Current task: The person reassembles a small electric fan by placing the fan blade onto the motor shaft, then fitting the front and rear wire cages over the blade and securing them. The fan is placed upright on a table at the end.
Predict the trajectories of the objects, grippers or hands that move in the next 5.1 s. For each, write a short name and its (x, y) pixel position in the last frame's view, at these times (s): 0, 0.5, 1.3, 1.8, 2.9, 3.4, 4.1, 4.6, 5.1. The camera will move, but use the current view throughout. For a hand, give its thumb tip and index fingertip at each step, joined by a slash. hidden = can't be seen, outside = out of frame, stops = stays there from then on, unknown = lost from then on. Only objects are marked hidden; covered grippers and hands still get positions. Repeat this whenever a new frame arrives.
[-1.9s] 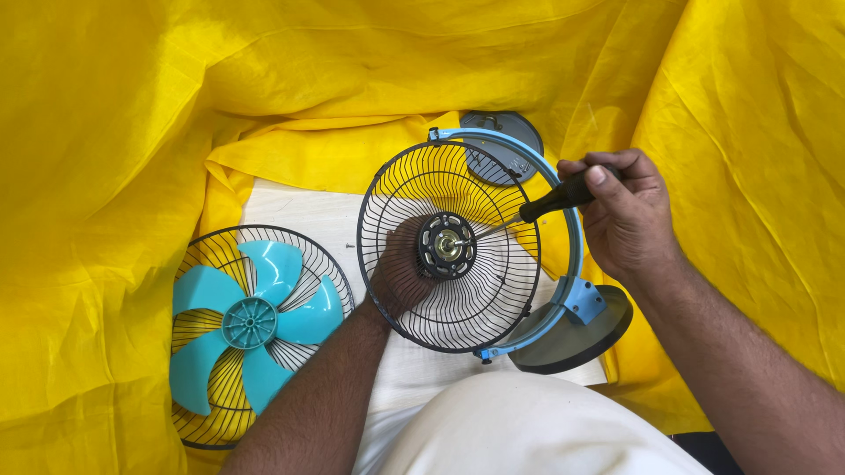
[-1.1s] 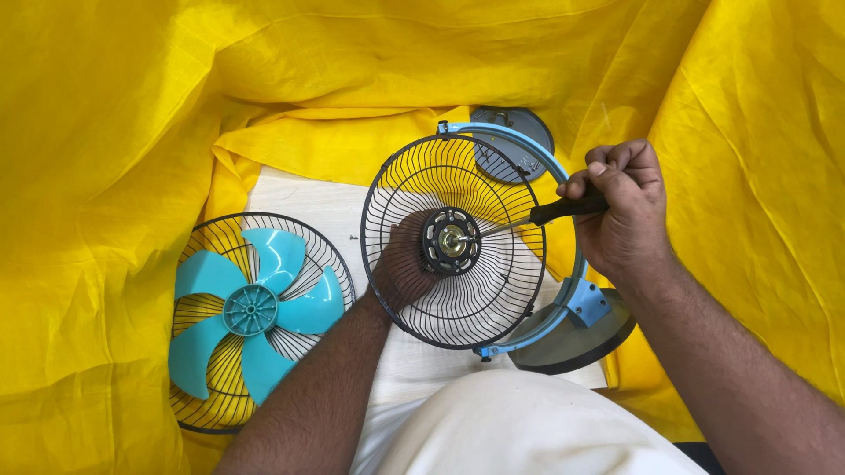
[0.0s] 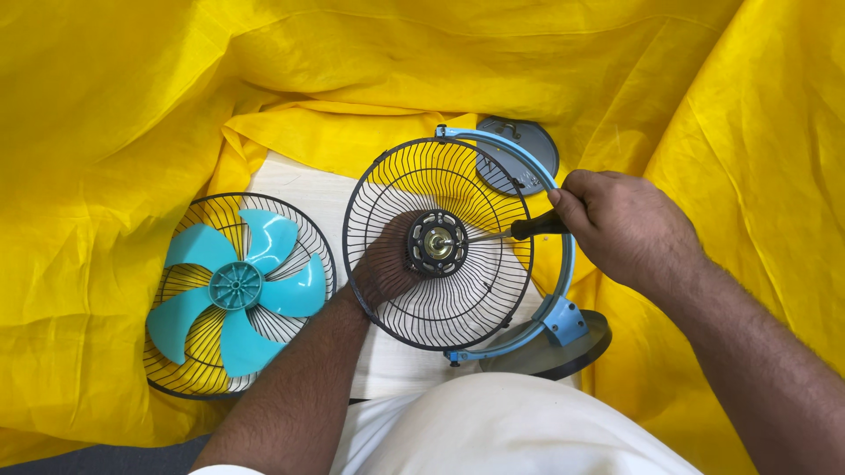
right hand: (559, 206)/(574, 216) (549, 201)/(562, 193) (548, 219)/(547, 178) (556, 220)/(555, 185) (544, 229)/(548, 207) (547, 228)/(546, 207) (553, 195)/(567, 205) (560, 197)/(571, 197) (562, 223)/(562, 200)

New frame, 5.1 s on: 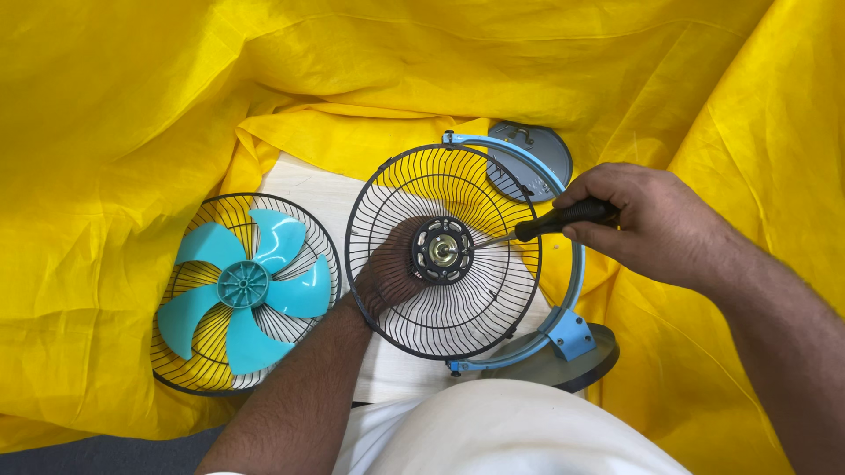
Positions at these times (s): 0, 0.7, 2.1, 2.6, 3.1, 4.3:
right hand: (565, 232)/(566, 209) (561, 211)/(576, 217) (564, 216)/(575, 204) (563, 206)/(575, 204) (561, 228)/(569, 209) (559, 217)/(573, 214)

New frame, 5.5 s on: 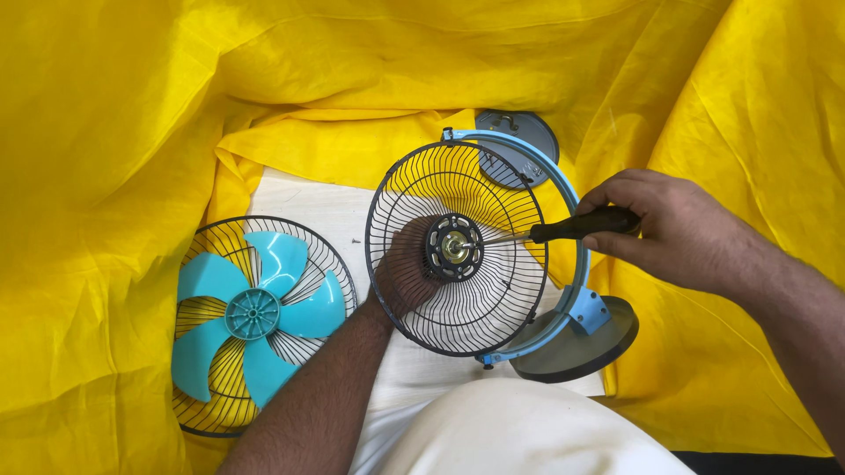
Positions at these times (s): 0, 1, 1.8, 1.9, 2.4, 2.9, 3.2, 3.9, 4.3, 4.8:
black-handled screwdriver: (554, 231) (566, 243) (562, 243) (560, 241) (551, 236) (550, 239) (542, 239) (542, 240) (546, 231) (541, 240)
right hand: (582, 236)/(583, 212) (582, 243)/(596, 228) (584, 253)/(597, 229) (587, 246)/(600, 226) (574, 246)/(578, 219) (559, 238)/(566, 214) (563, 225)/(577, 220) (564, 237)/(579, 235) (568, 220)/(582, 216) (556, 238)/(580, 235)

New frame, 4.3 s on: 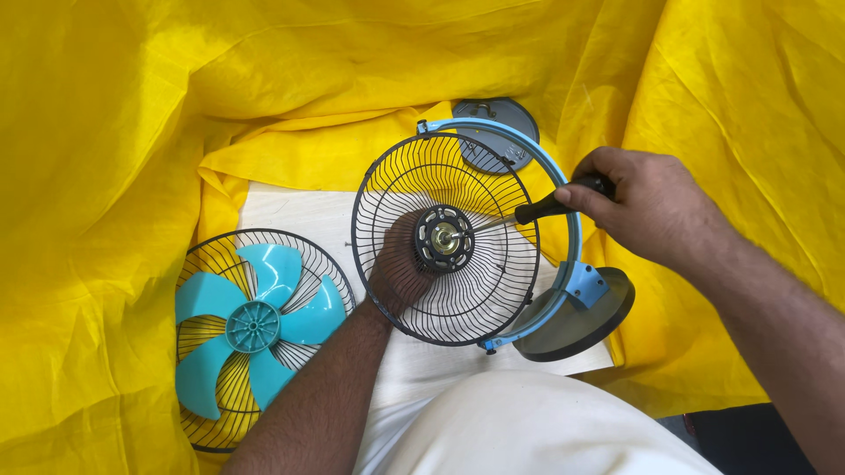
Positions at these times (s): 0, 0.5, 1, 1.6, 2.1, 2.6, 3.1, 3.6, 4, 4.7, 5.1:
right hand: (559, 194)/(573, 188) (549, 214)/(573, 208) (563, 188)/(582, 192) (552, 202)/(564, 186) (547, 206)/(550, 169) (547, 195)/(550, 169) (561, 192)/(570, 177) (558, 184)/(570, 180) (555, 193)/(565, 187) (557, 196)/(569, 187) (551, 181)/(567, 186)

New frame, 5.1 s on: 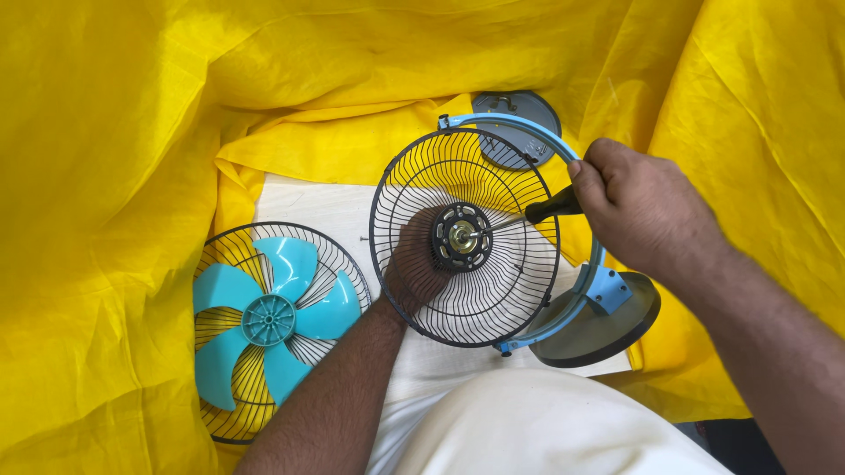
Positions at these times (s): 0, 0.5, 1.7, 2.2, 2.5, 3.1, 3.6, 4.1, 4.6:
black-handled screwdriver: (548, 208) (557, 209) (555, 198) (557, 201) (555, 207) (557, 211) (561, 217) (576, 232) (568, 233)
right hand: (575, 182)/(592, 187) (578, 185)/(599, 183) (587, 174)/(597, 168) (592, 176)/(608, 180) (597, 216)/(586, 171) (569, 204)/(577, 171) (592, 223)/(599, 194) (594, 217)/(609, 218) (592, 222)/(608, 218)

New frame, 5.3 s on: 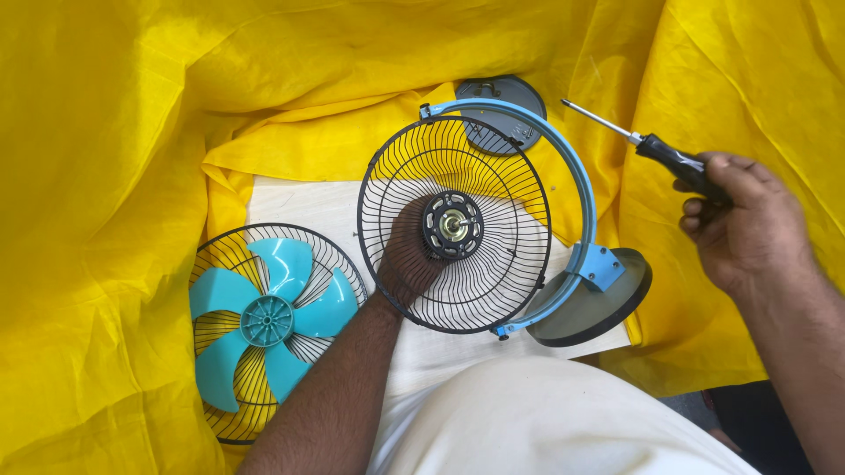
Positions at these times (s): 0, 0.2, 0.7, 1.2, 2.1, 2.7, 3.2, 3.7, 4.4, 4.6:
black-handled screwdriver: (652, 149) (622, 192) (603, 229) hidden hidden hidden hidden hidden hidden hidden
fan body with rear cage and blue stand: (496, 226) (494, 225) (505, 218) (503, 207) stops
turquoise fan blade: (267, 321) (267, 321) (267, 321) (267, 321) (280, 320) (301, 296) (297, 172) (550, 149) (565, 174) (563, 181)
black front wire cage: (268, 331) (268, 331) (268, 331) (268, 331) (268, 331) (304, 319) (317, 312) stops
left hand: (468, 252)/(442, 201) (468, 255)/(439, 201) (445, 250)/(429, 197) (446, 244)/(424, 196) (319, 291)/(263, 269) (347, 274)/(301, 244) (286, 154)/(233, 115) (504, 123)/(469, 64) (541, 168)/(516, 107) (517, 157)/(510, 101)
right hand: (716, 165)/(710, 162) (662, 207)/(650, 206) (624, 245)/(613, 244) (667, 215)/(634, 215) (633, 209)/(613, 197) (634, 208)/(615, 197) (612, 223)/(600, 184) (575, 211)/(593, 121) (560, 226)/(559, 151) (559, 220)/(560, 151)

